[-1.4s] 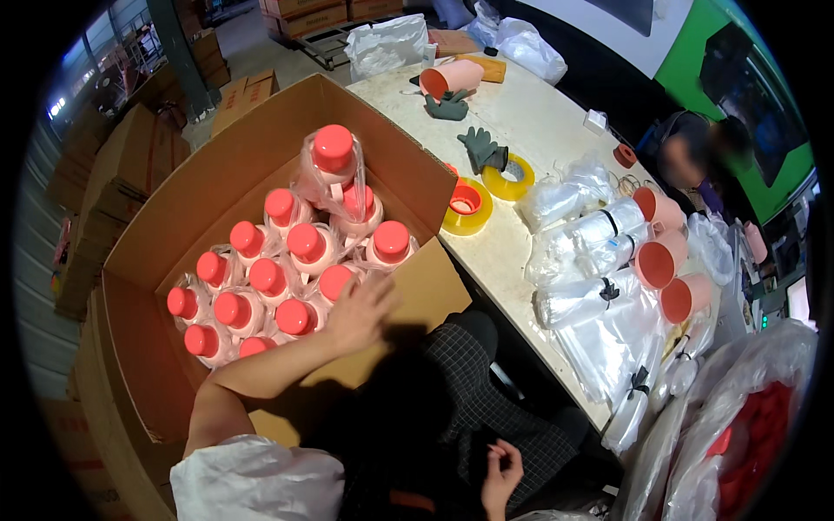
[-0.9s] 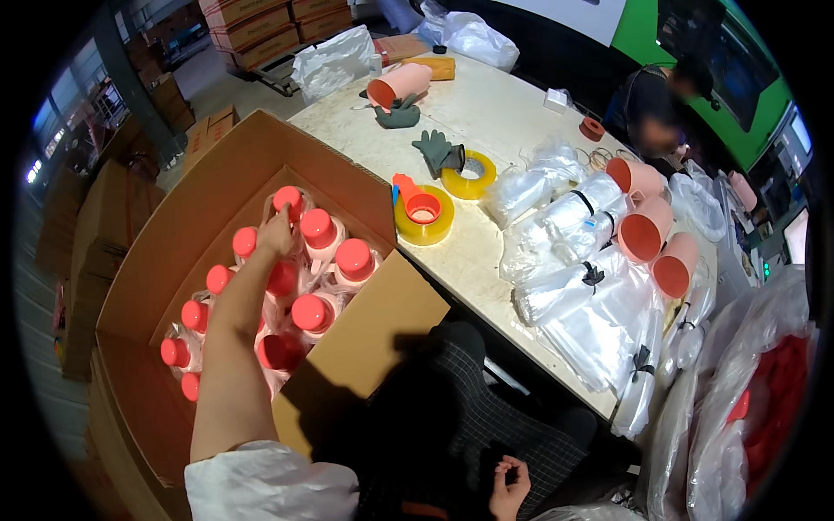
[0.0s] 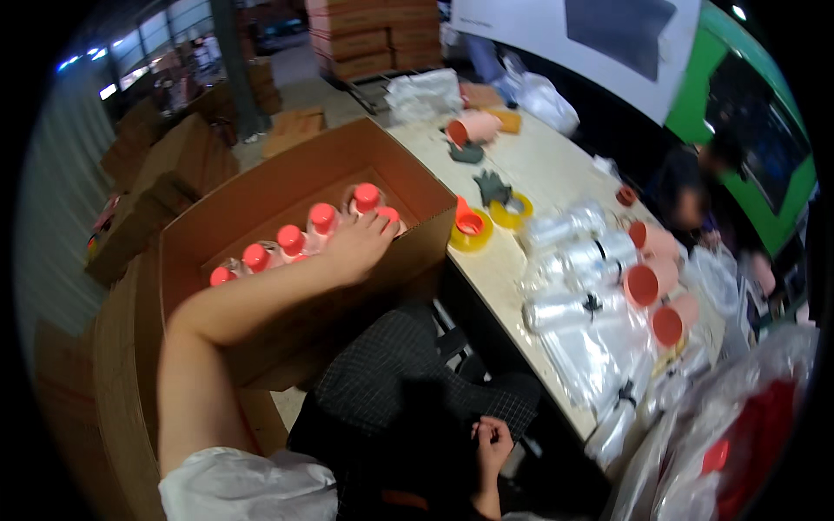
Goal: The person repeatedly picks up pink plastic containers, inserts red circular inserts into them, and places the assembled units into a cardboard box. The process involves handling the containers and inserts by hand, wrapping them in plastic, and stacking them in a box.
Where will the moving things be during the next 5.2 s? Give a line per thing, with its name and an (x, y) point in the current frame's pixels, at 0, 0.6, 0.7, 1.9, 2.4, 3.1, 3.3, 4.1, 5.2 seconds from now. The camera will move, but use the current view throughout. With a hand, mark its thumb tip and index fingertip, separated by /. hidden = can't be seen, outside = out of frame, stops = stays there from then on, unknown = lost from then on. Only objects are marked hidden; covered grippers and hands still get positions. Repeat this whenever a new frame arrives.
cardboard box with red lettering: (310, 254) (260, 263) (265, 269) (266, 300) (265, 294) (290, 303) (284, 300) (299, 296) (305, 298)
left hand: (377, 260)/(396, 238) (333, 360)/(344, 352) (332, 376)/(345, 370) (162, 323)/(149, 305) (276, 365)/(274, 344) (342, 373)/(325, 370) (341, 369)/(328, 364) (366, 309)/(366, 291) (264, 316)/(246, 302)
right hand: (482, 424)/(481, 420) (397, 252)/(404, 231) (364, 260)/(374, 235) (258, 280)/(258, 247) (254, 296)/(246, 264) (315, 355)/(321, 344) (335, 344)/(343, 330) (361, 362)/(371, 345) (317, 371)/(301, 333)

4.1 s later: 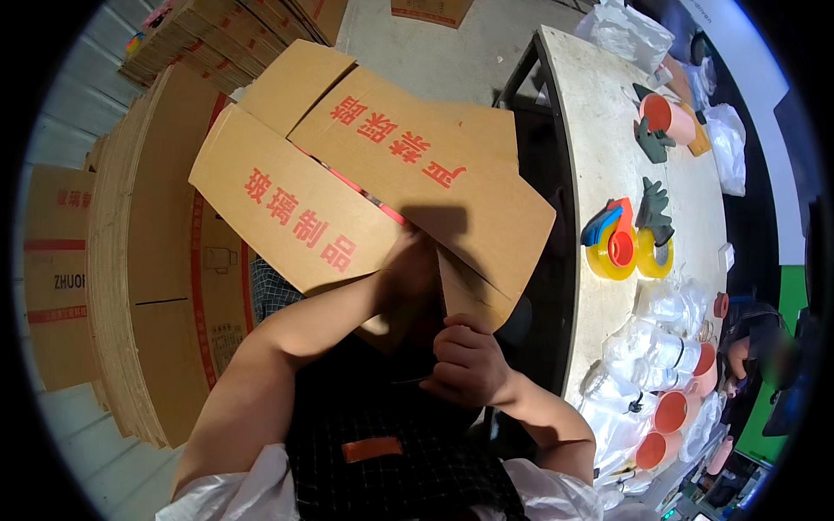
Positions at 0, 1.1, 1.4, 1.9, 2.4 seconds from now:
cardboard box with red lettering: (371, 202) (380, 191) (385, 183) (394, 174) (400, 162)
left hand: (452, 265)/(463, 239) (310, 214)/(290, 183) (387, 200)/(375, 155) (371, 196)/(375, 158) (365, 218)/(364, 193)
right hand: (423, 381)/(448, 374) (353, 315)/(353, 261) (423, 280)/(442, 245) (569, 90)/(585, 83) (627, 82)/(650, 95)

